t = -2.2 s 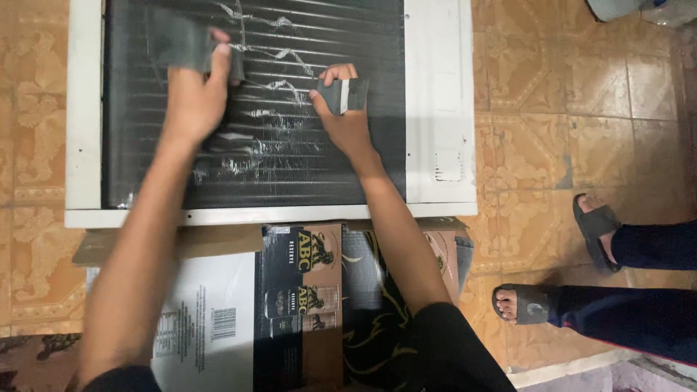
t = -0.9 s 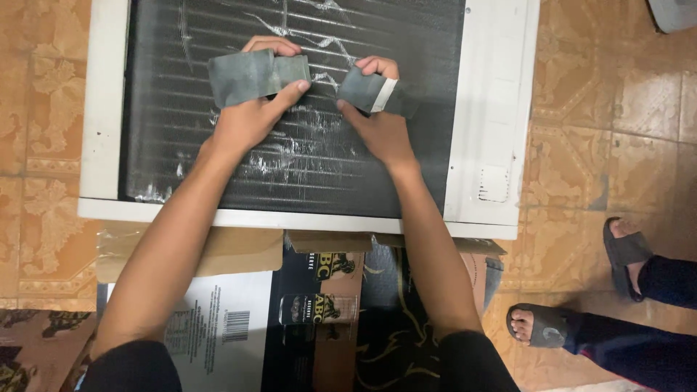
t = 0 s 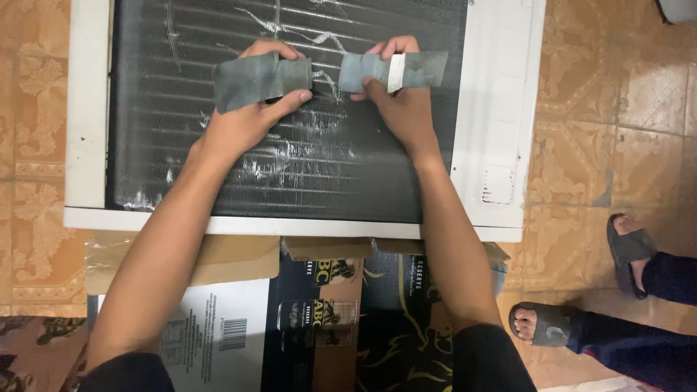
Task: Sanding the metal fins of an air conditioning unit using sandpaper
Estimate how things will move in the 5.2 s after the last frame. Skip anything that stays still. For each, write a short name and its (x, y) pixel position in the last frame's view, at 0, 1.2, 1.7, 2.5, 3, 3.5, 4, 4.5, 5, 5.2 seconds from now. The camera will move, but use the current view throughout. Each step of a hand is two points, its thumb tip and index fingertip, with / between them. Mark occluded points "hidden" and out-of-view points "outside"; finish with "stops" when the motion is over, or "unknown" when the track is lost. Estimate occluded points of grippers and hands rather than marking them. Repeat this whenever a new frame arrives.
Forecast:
plain gray metal strip: (261, 81) (265, 81) (268, 83) (263, 27) (169, 46) (230, 32) (248, 77) (265, 80) (264, 84) (268, 86)
gray metal strip with white band: (393, 72) (392, 75) (383, 85) (400, 79) (402, 75) (401, 76) (372, 92) (366, 98) (362, 100) (355, 102)
left hand: (309, 91)/(295, 60) (310, 97)/(297, 65) (303, 92)/(301, 73) (267, 82)/(239, 38) (113, 25)/outside (237, 53)/(252, 43) (284, 102)/(274, 73) (297, 111)/(291, 82) (297, 122)/(287, 93) (298, 123)/(289, 95)
right hand: (366, 80)/(384, 59) (369, 86)/(387, 67) (367, 91)/(379, 77) (376, 82)/(396, 51) (382, 81)/(400, 51) (380, 82)/(396, 52) (341, 99)/(363, 86) (337, 119)/(355, 96) (332, 120)/(349, 94) (327, 122)/(343, 99)

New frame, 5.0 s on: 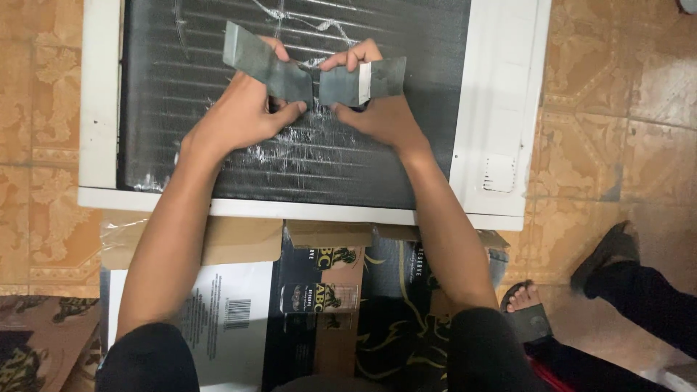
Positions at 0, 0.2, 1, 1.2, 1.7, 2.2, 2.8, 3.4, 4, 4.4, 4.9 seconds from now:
plain gray metal strip: (268, 68) (272, 69) (261, 63) (261, 72) (229, 114) (242, 116) (210, 122) (258, 137) (229, 131) (249, 135) (249, 137)
gray metal strip with white band: (363, 83) (356, 85) (363, 81) (361, 84) (350, 100) (349, 99) (350, 94) (351, 94) (368, 101) (418, 142) (405, 148)
left hand: (300, 106)/(291, 76) (301, 107)/(293, 78) (284, 108)/(286, 73) (280, 114)/(281, 72) (269, 127)/(250, 99) (277, 129)/(262, 103) (272, 122)/(239, 103) (281, 134)/(276, 118) (273, 126)/(251, 109) (284, 133)/(270, 115) (281, 130)/(268, 114)
right hand: (333, 103)/(349, 76) (329, 105)/(344, 81) (334, 100)/(355, 79) (333, 98)/(351, 81) (324, 118)/(339, 94) (328, 116)/(337, 95) (328, 115)/(340, 94) (330, 115)/(342, 92) (345, 121)/(364, 103) (392, 135)/(408, 132) (382, 139)/(397, 140)

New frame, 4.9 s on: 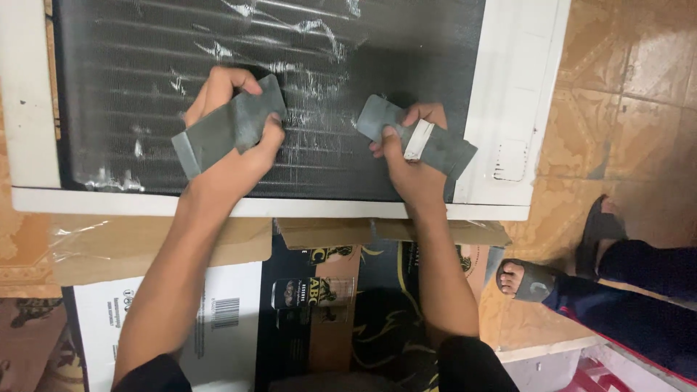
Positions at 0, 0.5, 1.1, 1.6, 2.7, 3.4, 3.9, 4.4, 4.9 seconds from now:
plain gray metal strip: (230, 126) (228, 126) (228, 125) (231, 127) (246, 126) stops
gray metal strip with white band: (416, 138) (402, 144) (423, 129) (424, 83) (412, 94) (384, 76) (393, 84) (395, 77) (395, 86)
left hand: (270, 117)/(252, 98) (268, 117)/(250, 96) (268, 119)/(250, 97) (271, 118)/(254, 97) (289, 121)/(270, 100) (288, 127)/(281, 97) stops
right hand: (389, 127)/(406, 128) (380, 130)/(393, 131) (391, 119)/(416, 108) (374, 108)/(394, 103) (370, 116)/(368, 113) (369, 97)/(375, 83) (379, 106)/(385, 96) (379, 105)/(388, 94) (378, 109)/(391, 97)

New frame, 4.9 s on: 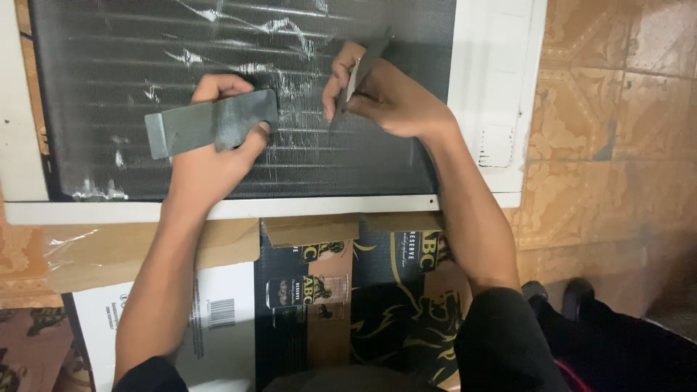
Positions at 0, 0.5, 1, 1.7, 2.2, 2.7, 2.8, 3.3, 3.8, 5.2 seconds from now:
gray metal strip with white band: (357, 76) (361, 74) (356, 67) (353, 65) (346, 72) (346, 73) (346, 73) (351, 70) (398, 90) (382, 91)
right hand: (344, 101)/(352, 87) (352, 100)/(352, 87) (355, 97)/(342, 86) (339, 91)/(339, 84) (339, 95)/(340, 86) (342, 96)/(343, 82) (341, 97)/(342, 85) (342, 99)/(340, 87) (365, 109)/(377, 106) (349, 112)/(364, 84)

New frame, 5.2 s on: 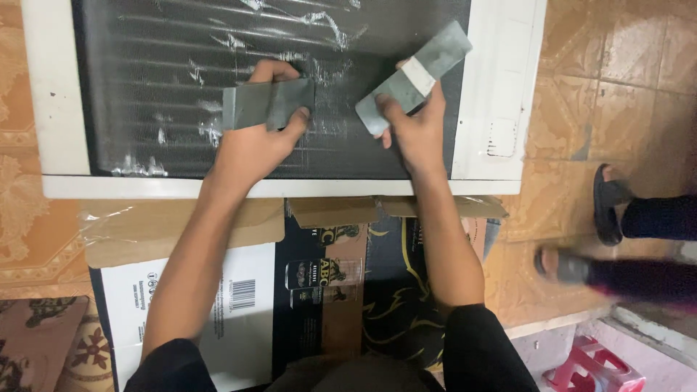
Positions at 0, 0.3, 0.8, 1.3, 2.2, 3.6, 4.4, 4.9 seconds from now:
gray metal strip with white band: (415, 78) (417, 80) (406, 87) (396, 55) (369, 85) (386, 117) (385, 113) (391, 118)
right hand: (383, 97)/(398, 72) (384, 98)/(401, 73) (381, 101)/(395, 75) (374, 73)/(379, 84) (372, 91)/(363, 84) (400, 93)/(376, 108) (400, 91)/(373, 108) (407, 93)/(374, 111)

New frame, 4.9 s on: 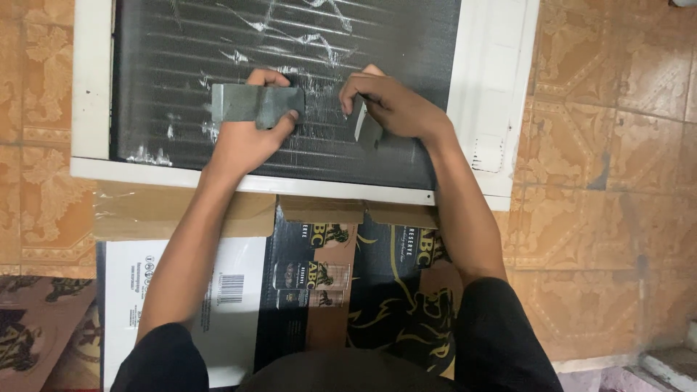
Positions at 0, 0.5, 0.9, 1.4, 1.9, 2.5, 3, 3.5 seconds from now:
plain gray metal strip: (258, 105) (258, 104) (258, 104) (259, 103) (256, 104) (60, 96) (56, 117) (78, 130)
gray metal strip with white band: (367, 123) (367, 121) (361, 121) (353, 124) (362, 117) (392, 62) (378, 64) (380, 62)
left hand: (290, 112)/(285, 89) (291, 113)/(286, 89) (291, 114)/(285, 90) (290, 114)/(286, 89) (290, 112)/(283, 89) (132, 87)/(123, 68) (112, 103)/(96, 82) (122, 111)/(112, 100)
right hand: (384, 102)/(350, 115) (384, 100)/(353, 114) (381, 104)/(349, 115) (366, 98)/(347, 115) (393, 113)/(351, 113) (356, 78)/(368, 67) (348, 68)/(353, 53) (348, 66)/(347, 49)

